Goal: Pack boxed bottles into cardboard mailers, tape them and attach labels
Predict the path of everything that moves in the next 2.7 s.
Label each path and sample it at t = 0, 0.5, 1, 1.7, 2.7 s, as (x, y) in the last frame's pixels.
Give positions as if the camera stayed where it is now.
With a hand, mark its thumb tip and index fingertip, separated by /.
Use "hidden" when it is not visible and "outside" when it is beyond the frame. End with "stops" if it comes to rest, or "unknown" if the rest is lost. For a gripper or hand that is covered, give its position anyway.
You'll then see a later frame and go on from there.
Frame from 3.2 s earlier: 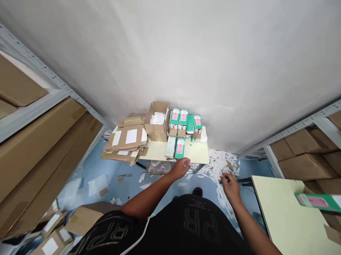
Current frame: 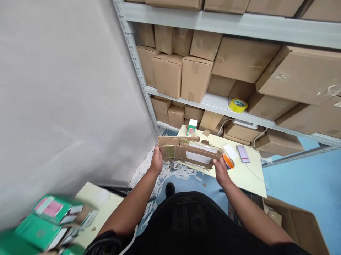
brown cardboard mailer box: (190, 152) (197, 138) (208, 139) (213, 136) (213, 139)
right hand: (214, 159)/(211, 152) (218, 148)/(214, 144) (218, 150)/(218, 145) (224, 146)/(221, 148) (224, 161)/(224, 162)

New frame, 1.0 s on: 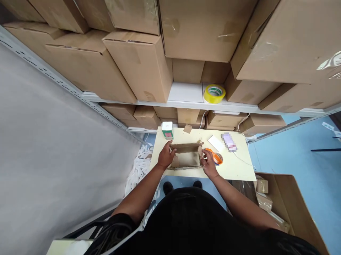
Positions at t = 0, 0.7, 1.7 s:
left hand: (175, 149)/(173, 141) (180, 166)/(179, 151) (184, 161)/(186, 158)
right hand: (202, 157)/(201, 150) (208, 151)/(206, 151) (212, 160)/(213, 160)

